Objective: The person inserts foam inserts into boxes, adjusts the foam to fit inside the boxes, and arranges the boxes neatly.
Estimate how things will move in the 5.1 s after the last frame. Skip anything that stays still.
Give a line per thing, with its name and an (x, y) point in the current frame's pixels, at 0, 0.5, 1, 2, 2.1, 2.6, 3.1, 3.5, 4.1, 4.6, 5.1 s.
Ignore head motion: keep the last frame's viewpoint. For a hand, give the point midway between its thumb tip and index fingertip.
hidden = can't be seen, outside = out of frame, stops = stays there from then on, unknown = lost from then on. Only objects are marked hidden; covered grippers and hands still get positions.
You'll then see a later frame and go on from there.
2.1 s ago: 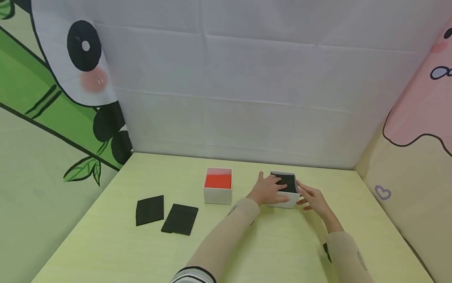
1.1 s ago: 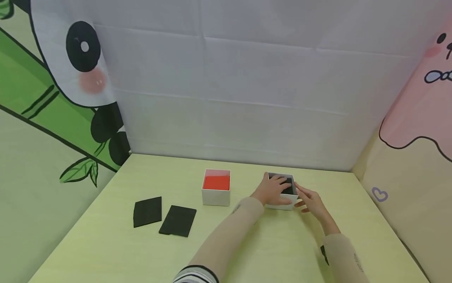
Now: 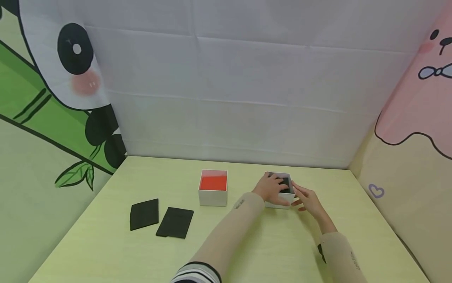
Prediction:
left hand: (282, 194) (282, 193) (280, 192) (271, 201) (269, 203) unknown

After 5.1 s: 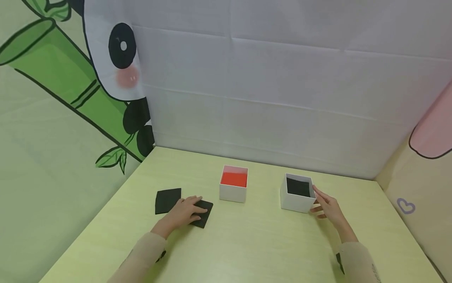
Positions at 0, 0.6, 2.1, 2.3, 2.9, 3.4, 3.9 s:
black foam square: (198, 213) (196, 214) (194, 212) (195, 212) (202, 209) (212, 208) (227, 204)
left hand: (198, 214) (194, 214) (188, 207) (190, 206) (197, 198) (205, 194) (217, 190)

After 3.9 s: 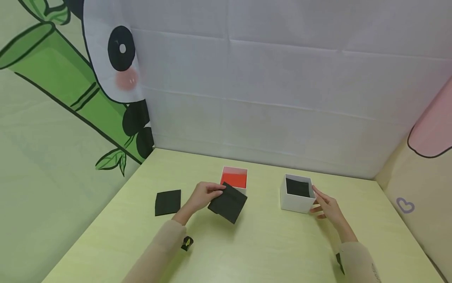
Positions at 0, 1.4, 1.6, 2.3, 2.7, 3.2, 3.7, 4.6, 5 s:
black foam square: (227, 203) (256, 185) (260, 184) (275, 181) (283, 180) (292, 179) (297, 182) (300, 185) (301, 185)
left hand: (217, 190) (240, 178) (244, 176) (259, 172) (267, 171) (276, 170) (283, 173) (284, 178) (288, 180)

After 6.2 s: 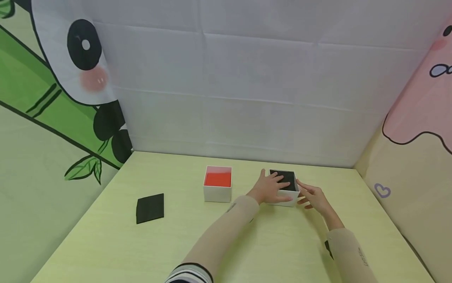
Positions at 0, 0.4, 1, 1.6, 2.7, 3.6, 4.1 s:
left hand: (284, 191) (284, 192) (283, 189) (277, 187) (264, 197) (241, 205) (229, 210)

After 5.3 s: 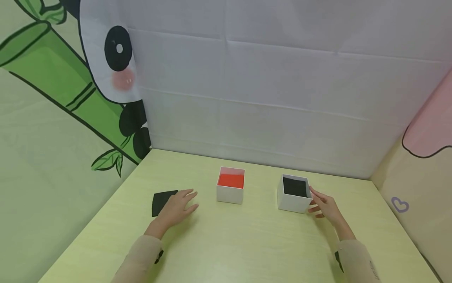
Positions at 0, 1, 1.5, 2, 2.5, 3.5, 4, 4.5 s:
black foam square: (163, 202) (163, 202) (167, 202) (165, 202) (165, 202) (169, 193) (171, 191) (176, 190)
left hand: (192, 199) (167, 205) (166, 204) (165, 203) (164, 200) (161, 191) (158, 182) (161, 182)

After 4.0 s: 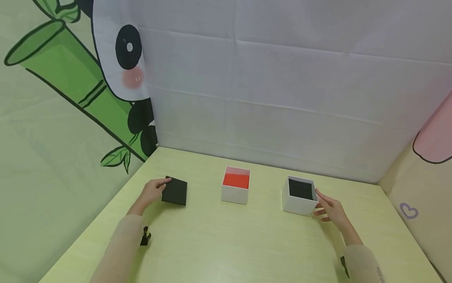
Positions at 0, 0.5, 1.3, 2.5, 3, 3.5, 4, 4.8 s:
black foam square: (174, 191) (179, 191) (195, 197) (225, 203) (231, 201) (241, 200) (251, 197) (271, 188)
left hand: (163, 181) (165, 181) (181, 188) (211, 191) (218, 190) (227, 188) (236, 186) (256, 179)

